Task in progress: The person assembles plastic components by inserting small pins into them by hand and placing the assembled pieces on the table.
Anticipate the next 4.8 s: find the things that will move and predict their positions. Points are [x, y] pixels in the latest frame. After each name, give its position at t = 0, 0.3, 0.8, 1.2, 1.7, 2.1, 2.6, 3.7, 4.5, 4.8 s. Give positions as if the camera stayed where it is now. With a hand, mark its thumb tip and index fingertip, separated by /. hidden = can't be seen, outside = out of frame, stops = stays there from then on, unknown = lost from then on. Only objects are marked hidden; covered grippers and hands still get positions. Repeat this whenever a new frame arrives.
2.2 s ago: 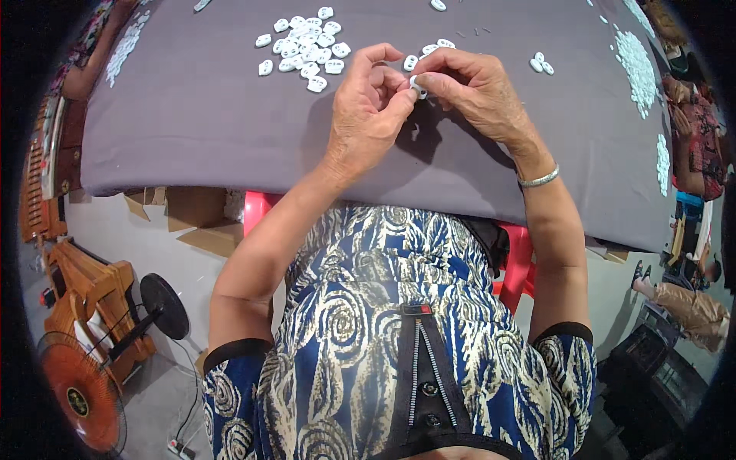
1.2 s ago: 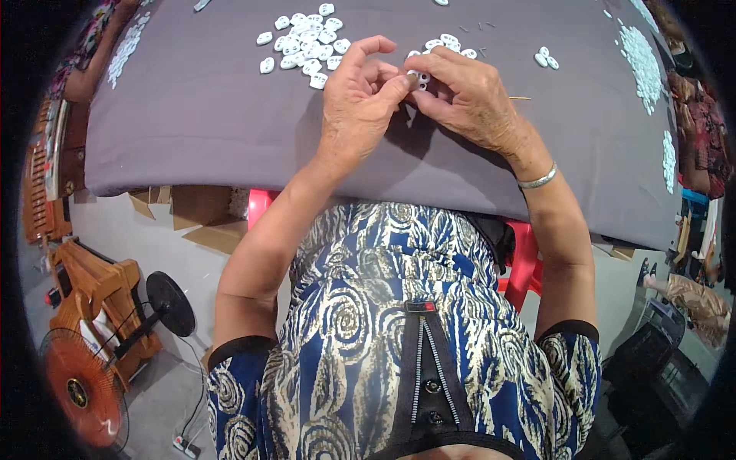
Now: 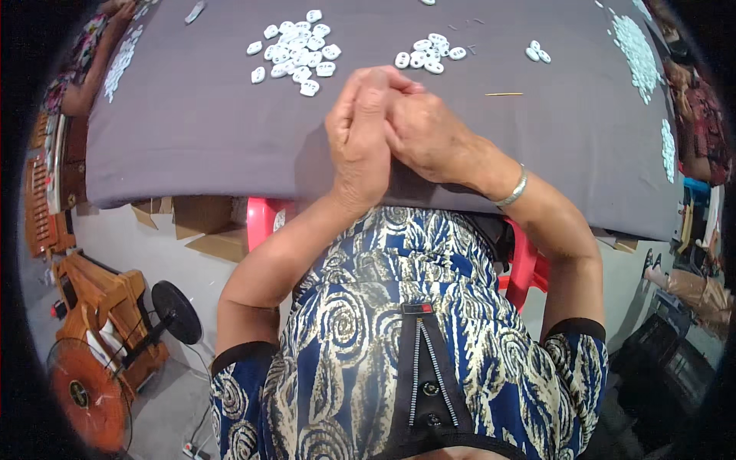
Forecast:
white oval plastic shell: [544, 56] [544, 56] [544, 56] [544, 56] [544, 55] [494, 71] hidden hidden hidden [497, 87]
white oval plastic shell: [532, 54] [532, 54] [532, 54] [532, 54] [532, 52] [484, 61] hidden hidden hidden [485, 75]
white oval plastic shell: [535, 46] [535, 46] [535, 46] [535, 46] [536, 45] [490, 58] hidden hidden [504, 76] [504, 76]
white plastic two-hole insert: hidden hidden hidden hidden hidden hidden [436, 48] [406, 80] [406, 83] [396, 78]
left hand: [380, 76]/[407, 81] [365, 65]/[385, 80] [381, 72]/[376, 73] [305, 44]/[299, 44] [308, 40]/[300, 35] [315, 45]/[309, 41] [335, 50]/[329, 45] [404, 87]/[400, 55] [403, 88]/[397, 55] [393, 81]/[384, 49]
right hand: [370, 130]/[371, 116] [371, 129]/[374, 118] [372, 91]/[393, 86] [460, 26]/[463, 23] [537, 48]/[548, 45] [488, 61]/[492, 52] [445, 48]/[447, 40] [411, 82]/[417, 75] [417, 85]/[420, 86] [507, 41]/[507, 40]

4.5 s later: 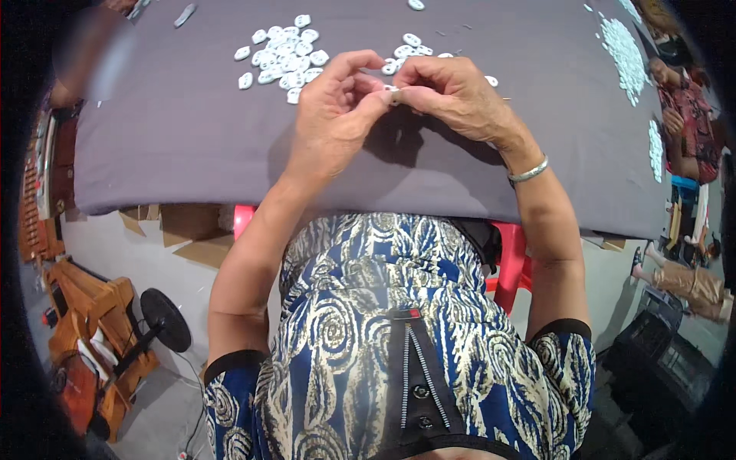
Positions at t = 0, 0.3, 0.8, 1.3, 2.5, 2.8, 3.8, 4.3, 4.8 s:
small metal spring pin: hidden hidden hidden [453, 53] [391, 81] [394, 80] [394, 82] [387, 85] hidden
left hand: [388, 95]/[383, 62] [379, 88]/[369, 56] [380, 89]/[371, 61] [387, 93]/[377, 62] [394, 94]/[382, 66] [395, 94]/[383, 66] [395, 93]/[384, 65] [388, 91]/[373, 68] [383, 93]/[370, 72]
right hand: [402, 92]/[406, 92] [493, 46]/[493, 45] [475, 57]/[477, 53] [463, 57]/[470, 56] [399, 75]/[396, 79] [400, 72]/[396, 78] [398, 73]/[396, 77] [391, 75]/[395, 79] [395, 70]/[399, 72]

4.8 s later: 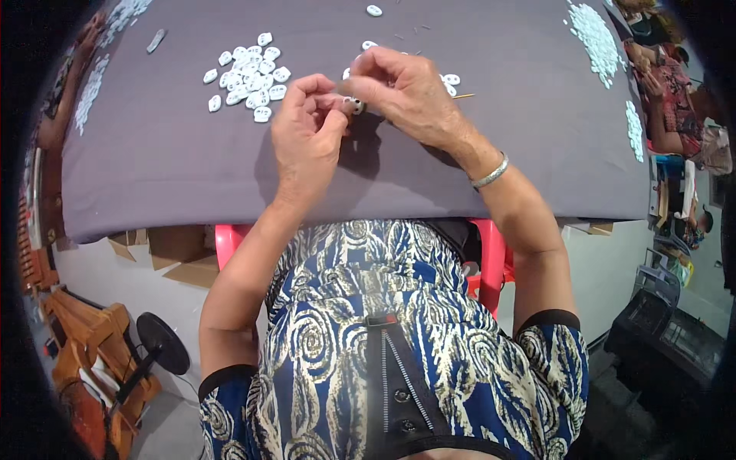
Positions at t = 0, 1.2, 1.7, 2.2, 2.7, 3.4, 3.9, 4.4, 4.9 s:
white oval plastic shell: [451, 91] hidden [429, 95] [417, 97] [399, 77] [381, 72] [369, 76] [360, 77] [372, 81]
white plastic two-hole insert: [351, 102] [370, 94] [390, 80] [380, 84] stops
left hand: [346, 102]/[332, 82] [368, 96]/[355, 79] [385, 81]/[373, 67] [372, 87]/[361, 72] [374, 90]/[364, 76] [378, 89]/[368, 71] [375, 86]/[365, 67] [368, 83]/[357, 66] [367, 83]/[363, 70]
right hand: [355, 78]/[361, 79] [455, 85]/[453, 79] [446, 90]/[446, 81] [428, 91]/[426, 81] [403, 73]/[401, 72] [391, 64]/[386, 65] [382, 67]/[379, 69] [374, 75]/[371, 71] [383, 90]/[378, 68]

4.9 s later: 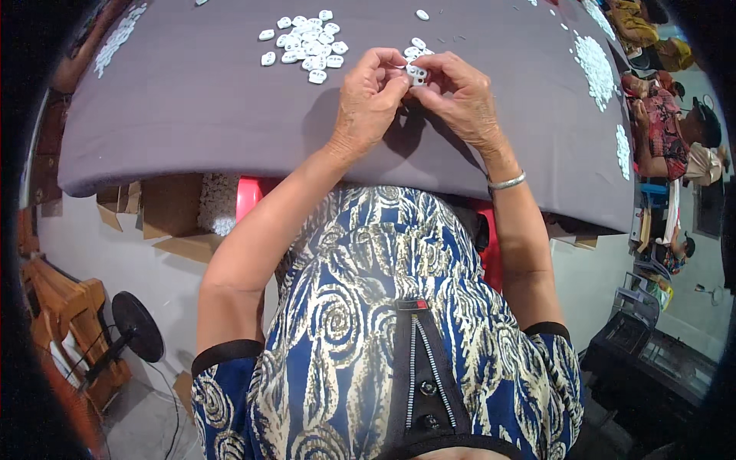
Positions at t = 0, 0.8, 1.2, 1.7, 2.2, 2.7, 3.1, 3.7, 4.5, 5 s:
white oval plastic shell: [416, 72] [420, 83] [418, 89] [390, 89] [360, 84] [337, 82] [347, 75] hidden hidden [367, 84]
left hand: [407, 76]/[404, 64] [415, 82]/[409, 62] [415, 85]/[412, 66] [368, 47]/[417, 61] [335, 53]/[369, 55] [314, 50]/[345, 59] [334, 47]/[351, 58] [373, 62]/[374, 61] [378, 66]/[379, 65] [342, 46]/[388, 62]
right hand: [419, 86]/[419, 64] [413, 96]/[421, 69] [407, 103]/[421, 89] [372, 100]/[387, 96] [354, 92]/[361, 90] [340, 85]/[343, 87] [340, 90]/[345, 87] [381, 81]/[390, 75] [383, 93]/[379, 84] [360, 102]/[368, 94]

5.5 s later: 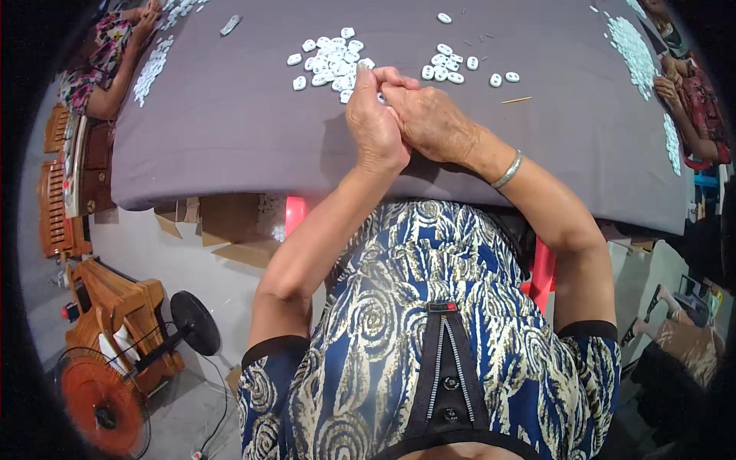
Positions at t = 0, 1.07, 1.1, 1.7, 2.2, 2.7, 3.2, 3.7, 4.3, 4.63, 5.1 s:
white oval plastic shell: [512, 77] [512, 77] [512, 77] [512, 77] [512, 77] [512, 77] [512, 77] [512, 77] [512, 77] [512, 77] [495, 79]
white plastic two-hole insert: hidden hidden hidden hidden [453, 65] [439, 72] [428, 78] [425, 79] [418, 82] [414, 81] [420, 86]
left hand: [356, 68]/[394, 79] [331, 48]/[327, 45] [328, 47]/[323, 44] [393, 65]/[399, 69] [380, 65]/[381, 60] [422, 85]/[415, 69] [425, 83]/[412, 60] [424, 82]/[411, 59] [415, 83]/[402, 59] [414, 82]/[399, 59] [419, 85]/[406, 64]
right hand: [387, 119]/[393, 107] [466, 54]/[471, 53] [482, 50]/[486, 49] [471, 54]/[469, 50] [465, 61]/[466, 56] [447, 68]/[445, 63] [440, 75]/[435, 73] [439, 80]/[435, 79] [439, 73]/[437, 71] [517, 56]/[518, 56] [500, 81]/[504, 76]

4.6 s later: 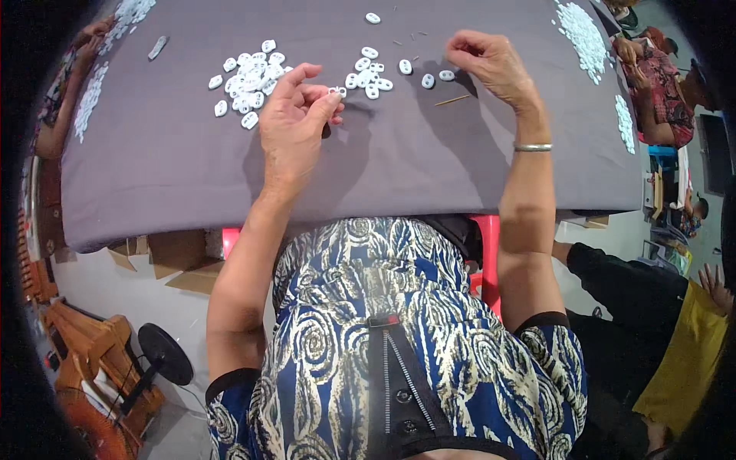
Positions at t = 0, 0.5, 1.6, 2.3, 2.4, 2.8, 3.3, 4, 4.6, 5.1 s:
white oval plastic shell: [428, 80] [418, 88] [405, 101] [405, 101] [405, 101] [405, 101] [405, 101] [405, 101] hidden hidden
white oval plastic shell: [446, 75] [426, 79] [421, 93] [421, 93] [421, 93] [421, 93] [421, 93] [421, 93] hidden hidden
small metal spring pin: hidden hidden hidden hidden hidden hidden hidden [398, 45] [354, 71] [348, 83]
right hand: [452, 51]/[452, 51] [432, 80]/[437, 74] [428, 42]/[429, 38] [428, 42]/[431, 39] [426, 44]/[429, 40] [398, 53]/[397, 49] [400, 70]/[401, 65] [405, 36]/[408, 30] [356, 66]/[354, 66] [347, 72]/[348, 79]

